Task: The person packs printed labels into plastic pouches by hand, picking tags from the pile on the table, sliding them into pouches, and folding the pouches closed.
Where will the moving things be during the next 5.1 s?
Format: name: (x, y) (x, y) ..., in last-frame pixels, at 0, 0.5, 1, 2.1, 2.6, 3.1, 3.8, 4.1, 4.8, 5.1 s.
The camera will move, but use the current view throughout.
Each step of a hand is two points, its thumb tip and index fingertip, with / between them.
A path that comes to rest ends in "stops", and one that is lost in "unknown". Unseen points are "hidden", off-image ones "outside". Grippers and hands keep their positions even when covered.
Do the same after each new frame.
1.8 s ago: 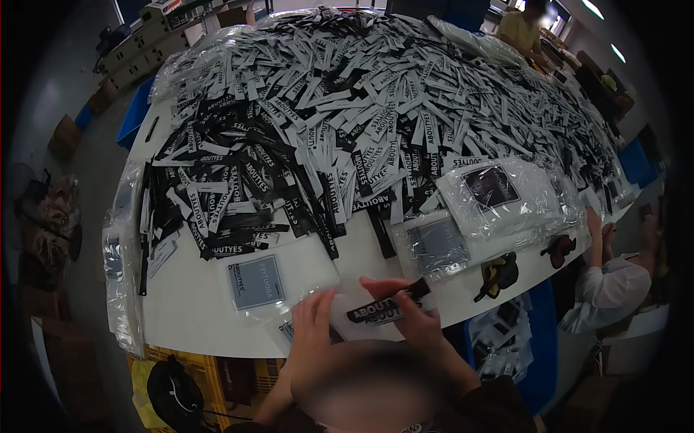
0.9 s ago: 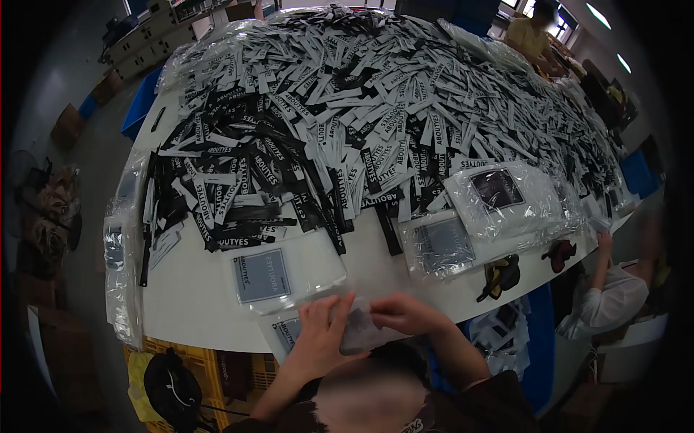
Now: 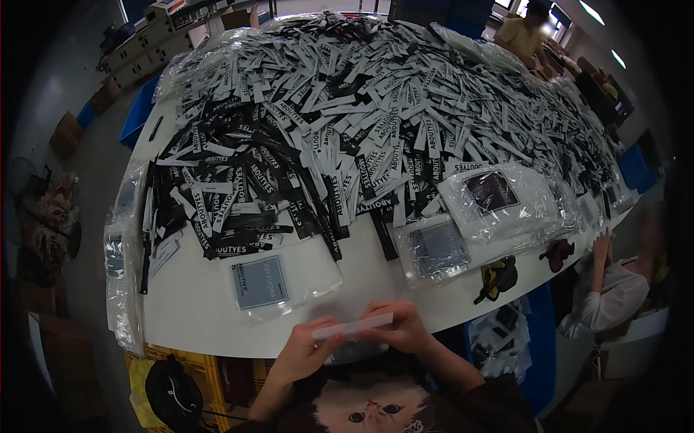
frosted plastic pouch with grey print: (352, 338) (459, 339) hidden hidden hidden hidden hidden hidden hidden hidden
frosted plastic pouch with grey print: (283, 277) (283, 277) (282, 277) (311, 303) (284, 318) (316, 332) (331, 324) (330, 331) (337, 336) (387, 325)
bunch of black and white labels: hidden hidden (342, 186) (352, 309) (328, 339) (382, 323) (367, 307) (348, 326) hidden hidden
left hand: (344, 335)/(346, 334) (336, 320)/(329, 299) (318, 303)/(305, 277) (338, 342)/(328, 315) (332, 335)/(323, 320) (364, 367)/(351, 323) (362, 343)/(335, 290) (360, 351)/(341, 296) (336, 332)/(329, 320) (349, 334)/(345, 316)
right hand: (361, 333)/(363, 332) (456, 341)/(450, 320) (331, 203)/(344, 181) (340, 315)/(346, 313) (330, 335)/(320, 307) (353, 340)/(346, 322) (367, 303)/(365, 286) (365, 323)/(359, 316) (345, 332)/(352, 328) (416, 318)/(412, 305)

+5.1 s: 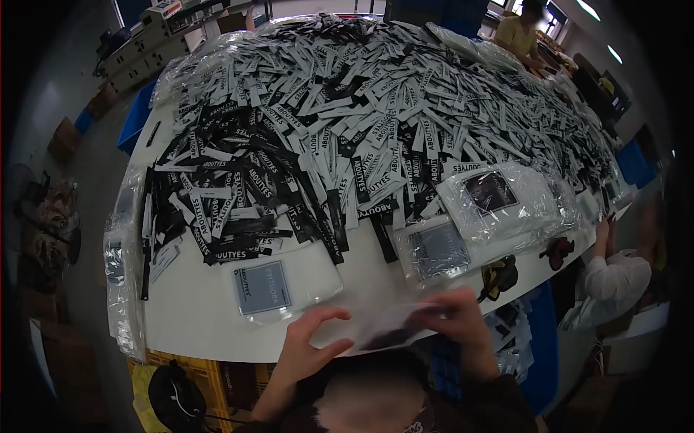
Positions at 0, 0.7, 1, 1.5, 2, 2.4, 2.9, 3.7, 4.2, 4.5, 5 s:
frosted plastic pouch with grey print: (285, 283) (285, 283) (285, 283) (285, 284) (275, 292) (295, 305) (282, 324) (317, 329) (323, 327) (332, 333) (329, 336)
bunch of black and white labels: hidden (351, 189) (356, 218) (393, 286) (386, 311) (344, 330) (331, 343) (384, 323) (399, 321) (402, 299) (358, 314)
left hand: (351, 338)/(346, 320) (317, 309)/(304, 285) (317, 309)/(305, 284) (313, 311)/(303, 284) (294, 319)/(288, 294) (332, 342)/(318, 316) (329, 338)/(322, 326) (346, 347)/(311, 319) (352, 344)/(321, 309) (365, 351)/(342, 306) (317, 324)/(316, 318)
right hand: (417, 321)/(413, 307) (351, 204)/(358, 189) (372, 227)/(362, 218) (380, 278)/(380, 281) (361, 304)/(366, 314) (331, 332)/(344, 331) (333, 336)/(320, 312) (362, 318)/(369, 317) (375, 321)/(380, 321) (406, 298)/(396, 300) (366, 309)/(364, 293)

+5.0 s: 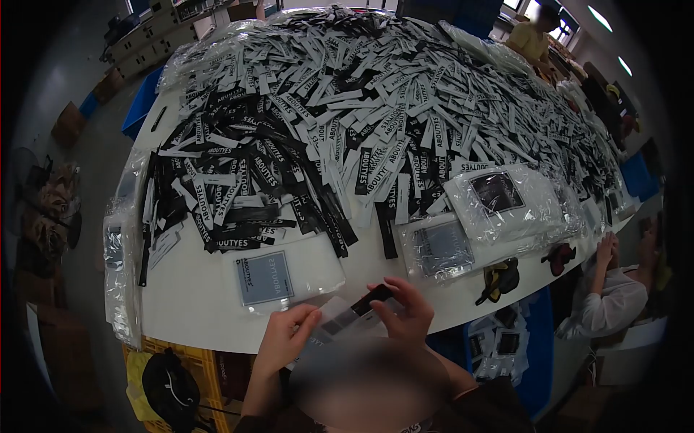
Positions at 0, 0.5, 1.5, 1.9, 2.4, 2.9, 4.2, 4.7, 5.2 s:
frosted plastic pouch with grey print: (287, 273) (287, 273) (287, 273) (287, 273) (283, 274) (275, 282) (298, 293) (331, 315) (339, 322)
bunch of black and white labels: hidden hidden hidden hidden (411, 253) (401, 316) (367, 294) (413, 279) (379, 296)
left hand: (317, 317)/(317, 311) (335, 332)/(330, 328) (323, 303)/(312, 282) (317, 303)/(305, 279) (305, 298)/(297, 275) (293, 310)/(290, 289) (333, 317)/(306, 287) (358, 327)/(336, 276) (330, 308)/(330, 304)
right hand: (369, 304)/(367, 287) (349, 347)/(351, 348) (470, 333)/(470, 312) (322, 213)/(344, 166) (394, 237)/(394, 236) (380, 298)/(380, 303) (344, 315)/(341, 297) (410, 274)/(406, 266) (382, 294)/(375, 281)

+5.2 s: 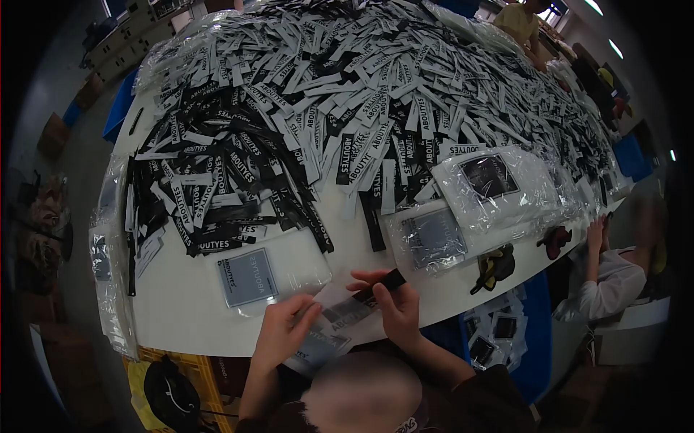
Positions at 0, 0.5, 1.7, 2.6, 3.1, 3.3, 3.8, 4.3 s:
frosted plastic pouch with grey print: (325, 325) (336, 340) hidden hidden hidden hidden hidden hidden
frosted plastic pouch with grey print: (271, 272) (271, 272) (271, 272) (271, 272) (267, 277) (250, 287) (298, 300) (268, 302)
bunch of black and white labels: hidden hidden hidden (327, 217) (390, 287) (392, 295) (367, 293) (322, 330)
left hand: (316, 309)/(316, 304) (342, 326)/(342, 321) (317, 292)/(301, 271) (316, 292)/(299, 268) (283, 287)/(284, 274) (264, 307)/(264, 294) (332, 328)/(327, 312) (315, 323)/(313, 313)
right hand: (369, 293)/(361, 280) (358, 339)/(357, 335) (416, 293)/(405, 268) (317, 235)/(329, 219) (373, 273)/(376, 273) (380, 283)/(381, 288) (347, 289)/(351, 296) (325, 326)/(313, 297)

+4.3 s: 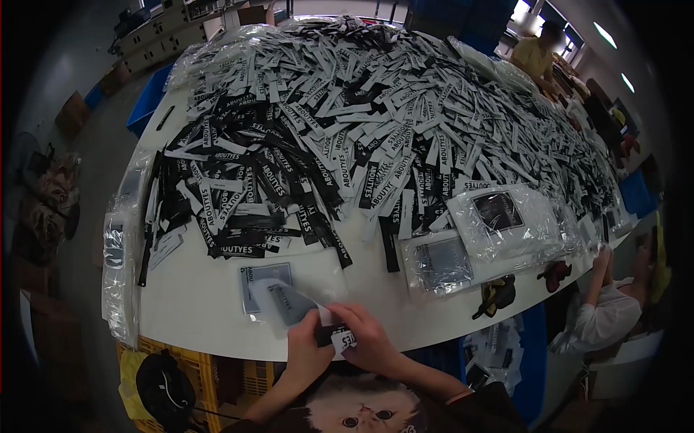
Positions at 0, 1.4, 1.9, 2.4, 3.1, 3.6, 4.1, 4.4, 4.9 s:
frosted plastic pouch with grey print: (291, 307) (354, 339) (356, 349) (378, 343) hidden hidden hidden hidden hidden
bunch of black and white labels: (337, 338) (398, 322) hidden hidden hidden hidden hidden hidden hidden
frosted plastic pouch with grey print: (290, 278) (290, 278) (290, 278) (290, 278) (290, 278) (294, 283) (286, 285) (273, 286) (305, 310)
bunch of black and white labels: hidden hidden hidden hidden hidden (376, 150) (390, 206) (404, 333) (358, 315)
left hand: (330, 332)/(330, 322) (404, 310)/(402, 280) (376, 311)/(369, 286) (370, 330)/(365, 320) (330, 311)/(318, 286) (326, 309)/(317, 283) (306, 300)/(299, 280) (284, 297)/(283, 279) (347, 347)/(331, 310)
right hand: (340, 335)/(333, 306) (392, 323)/(382, 305) (363, 346)/(363, 347) (404, 332)/(400, 326) (361, 192)/(370, 183) (367, 154)/(374, 153) (372, 205)/(372, 203) (392, 318)/(391, 315) (342, 318)/(345, 320)

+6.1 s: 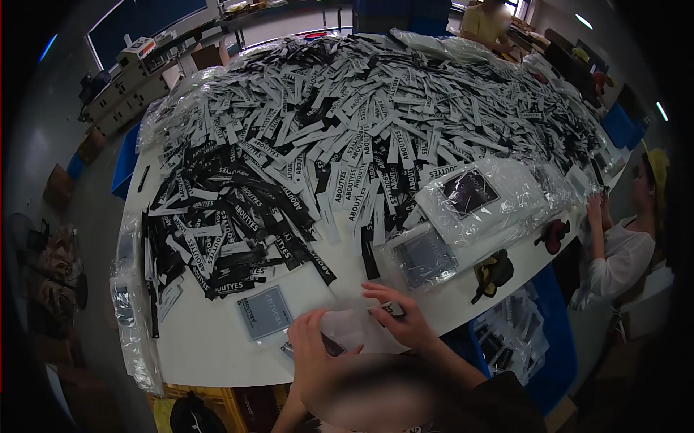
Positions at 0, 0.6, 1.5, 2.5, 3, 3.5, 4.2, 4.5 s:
frosted plastic pouch with grey print: (336, 336) (332, 342) (340, 365) (366, 341) hidden hidden hidden hidden
bunch of black and white labels: (390, 310) (374, 318) hidden hidden hidden hidden hidden hidden
bunch of black and white labels: hidden hidden hidden hidden hidden (339, 229) (367, 332) (382, 320)
left hand: (359, 349)/(323, 311) (367, 354)/(332, 309) (339, 346)/(337, 339) (353, 338)/(347, 334) (320, 321)/(305, 299) unknown
right hand: (374, 310)/(367, 294) (367, 318)/(351, 303) (351, 356)/(351, 355) (371, 337)/(371, 334) (401, 298)/(389, 273) (347, 236)/(340, 225) (349, 342)/(337, 312) (363, 321)/(367, 295)

